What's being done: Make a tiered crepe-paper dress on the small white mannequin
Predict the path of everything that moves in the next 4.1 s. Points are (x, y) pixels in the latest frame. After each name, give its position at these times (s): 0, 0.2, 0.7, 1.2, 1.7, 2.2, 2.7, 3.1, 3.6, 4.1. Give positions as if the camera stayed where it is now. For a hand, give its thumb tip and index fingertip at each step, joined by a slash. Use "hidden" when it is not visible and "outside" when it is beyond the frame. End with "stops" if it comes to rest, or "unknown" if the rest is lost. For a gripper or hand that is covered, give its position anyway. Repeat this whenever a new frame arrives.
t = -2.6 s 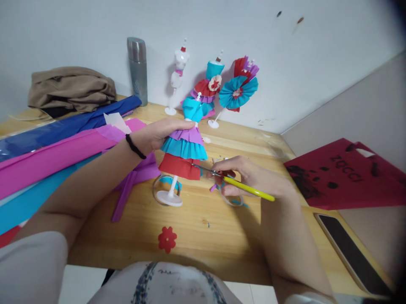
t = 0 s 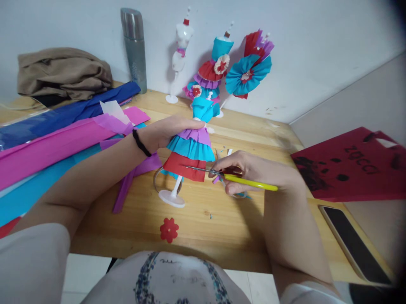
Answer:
small white mannequin with tiered crepe-paper dress: (192, 144) (192, 144) (191, 144) (192, 145) (191, 144) (190, 141) stops
scissors with yellow and red handles: (227, 177) (227, 173) (228, 171) (226, 170) (227, 176) (240, 171) (251, 167) (250, 165) (246, 166) (246, 166)
left hand: (207, 125)/(205, 133) (206, 125)/(205, 133) (207, 124)/(205, 133) (207, 125)/(205, 133) (207, 125)/(205, 134) (200, 121)/(203, 131) (197, 118)/(206, 127) (202, 117)/(207, 127) (204, 117)/(210, 127) (204, 119)/(207, 129)
right hand: (220, 193)/(216, 185) (220, 191)/(213, 180) (220, 187)/(213, 178) (219, 187)/(212, 178) (223, 194)/(214, 183) (239, 189)/(225, 184) (264, 183)/(228, 178) (262, 180)/(225, 178) (255, 179)/(221, 176) (251, 178)/(220, 176)

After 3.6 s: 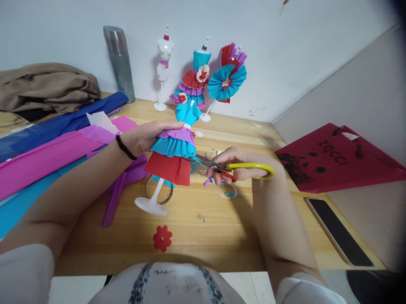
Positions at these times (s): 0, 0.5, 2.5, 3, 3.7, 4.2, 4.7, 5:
right hand: (234, 180)/(208, 179) (231, 179)/(207, 179) (228, 186)/(210, 180) (234, 191)/(210, 183) (245, 188)/(211, 183) (228, 180)/(214, 177) (235, 181)/(213, 177) (237, 181)/(213, 176)

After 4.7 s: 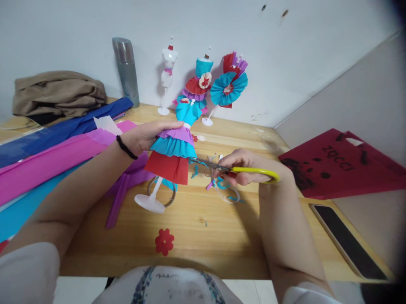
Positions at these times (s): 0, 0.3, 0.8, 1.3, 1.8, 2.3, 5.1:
small white mannequin with tiered crepe-paper dress: (174, 144) (174, 144) (174, 145) (174, 145) (174, 147) (175, 147) (171, 122)
scissors with yellow and red handles: (232, 170) (232, 170) (232, 170) (230, 170) (233, 173) (231, 172) (241, 160)
left hand: (185, 125)/(187, 136) (185, 126)/(190, 137) (183, 127)/(194, 137) (183, 127)/(192, 138) (185, 128)/(194, 140) (186, 128)/(190, 139) (176, 106)/(170, 119)
right hand: (237, 184)/(215, 181) (239, 184)/(215, 180) (235, 186)/(215, 180) (231, 186)/(215, 181) (251, 191)/(217, 184) (240, 186)/(214, 183) (259, 168)/(220, 167)

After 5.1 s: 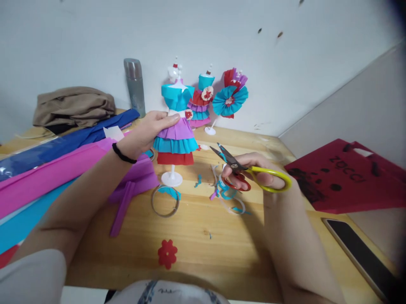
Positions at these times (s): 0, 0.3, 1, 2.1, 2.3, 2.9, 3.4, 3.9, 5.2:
small white mannequin with tiered crepe-paper dress: (176, 133) (177, 135) (182, 141) (176, 141) stops
scissors with yellow and red handles: (244, 171) (242, 171) (244, 178) (257, 189) (271, 194) (250, 200) (249, 206) (269, 195) (285, 194)
right hand: (262, 179)/(223, 177) (260, 179)/(222, 176) (256, 184)/(220, 181) (250, 180)/(217, 182) (255, 179)/(218, 181) (243, 186)/(214, 194) (243, 192)/(219, 200) (261, 190)/(243, 196) (273, 182)/(244, 174)

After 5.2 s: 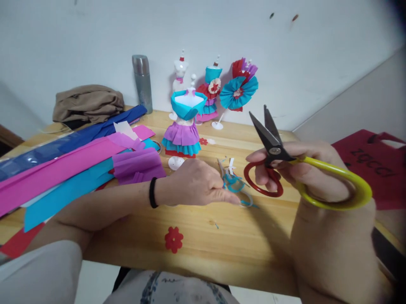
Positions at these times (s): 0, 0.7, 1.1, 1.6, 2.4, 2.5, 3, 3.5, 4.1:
small white mannequin with tiered crepe-paper dress: (183, 129) (183, 129) (183, 129) (183, 129) (181, 129) (181, 131) (182, 130) (173, 132) (182, 126)
scissors with yellow and red handles: (287, 164) (218, 200) (204, 208) stops
left hand: (234, 199)/(205, 195) (170, 116)/(132, 132) (148, 93)/(137, 117) (180, 119)/(178, 105) (190, 129)/(192, 118) (189, 129)/(190, 118) (194, 132)/(196, 120) (168, 106)/(168, 105) (188, 132)/(190, 126)
right hand: (279, 164)/(250, 159) (212, 207)/(219, 202) (198, 201)/(203, 196) (200, 191)/(209, 192) (218, 148)/(220, 156) (229, 120)/(229, 125) (194, 82)/(190, 84) (187, 78)/(196, 85) (186, 72)/(199, 77)

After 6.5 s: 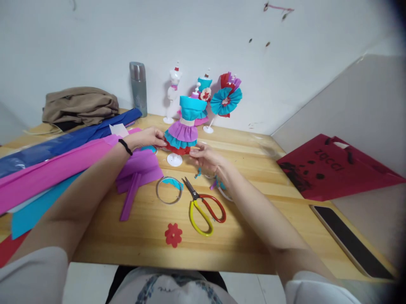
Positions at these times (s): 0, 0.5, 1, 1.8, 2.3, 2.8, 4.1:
small white mannequin with tiered crepe-paper dress: (184, 131) (183, 131) (184, 132) (185, 130) (169, 129) (171, 130) (172, 120)
scissors with yellow and red handles: (200, 204) (200, 204) (200, 204) (200, 204) (200, 205) hidden (219, 167)
right hand: (187, 156)/(188, 146) (187, 151)/(194, 150) (189, 154)/(192, 150) (200, 167)/(204, 170) (206, 206)/(201, 199) unknown

